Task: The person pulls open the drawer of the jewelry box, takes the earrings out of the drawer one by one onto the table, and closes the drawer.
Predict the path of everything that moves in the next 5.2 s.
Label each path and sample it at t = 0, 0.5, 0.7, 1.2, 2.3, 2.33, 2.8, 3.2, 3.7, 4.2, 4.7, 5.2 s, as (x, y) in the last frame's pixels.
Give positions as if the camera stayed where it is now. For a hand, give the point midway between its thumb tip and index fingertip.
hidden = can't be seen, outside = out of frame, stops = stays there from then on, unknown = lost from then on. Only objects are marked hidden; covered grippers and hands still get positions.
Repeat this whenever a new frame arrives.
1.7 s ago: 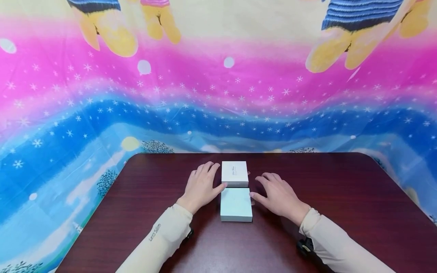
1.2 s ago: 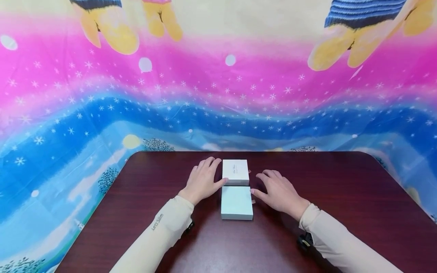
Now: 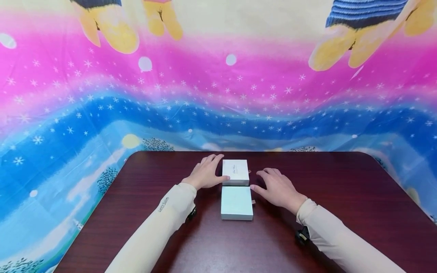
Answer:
right hand: (257, 181) (257, 179) (257, 180) (258, 180) (258, 175) (258, 175) (258, 174) (257, 172) (257, 171) (257, 170) (256, 170) (254, 173)

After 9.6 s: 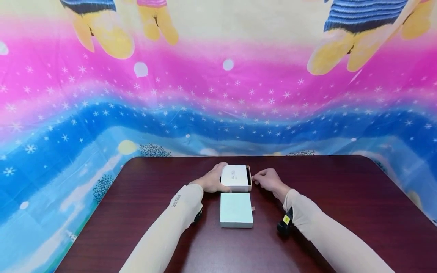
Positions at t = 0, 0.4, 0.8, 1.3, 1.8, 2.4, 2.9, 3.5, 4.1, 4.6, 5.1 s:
right hand: (256, 179) (257, 179) (258, 179) (258, 178) (260, 179) (261, 179) (263, 178) (264, 179) (266, 179) stops

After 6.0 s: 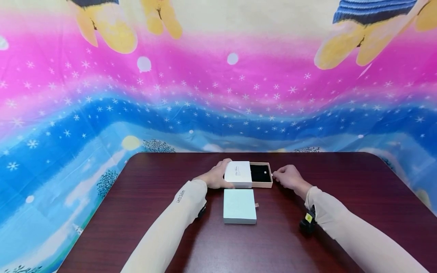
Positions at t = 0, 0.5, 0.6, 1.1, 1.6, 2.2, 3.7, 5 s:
right hand: (276, 176) (278, 176) (279, 176) (280, 176) (280, 176) (282, 176) (283, 174) (284, 167)

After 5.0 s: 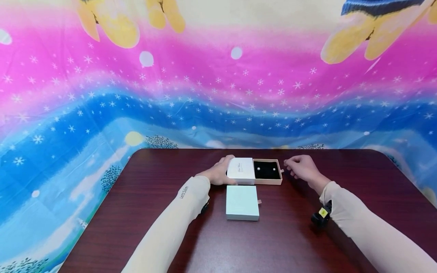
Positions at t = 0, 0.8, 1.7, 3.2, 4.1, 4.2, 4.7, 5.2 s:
right hand: (288, 164) (283, 165) (279, 166) (271, 166) (267, 168) (267, 168) (264, 169) (262, 170)

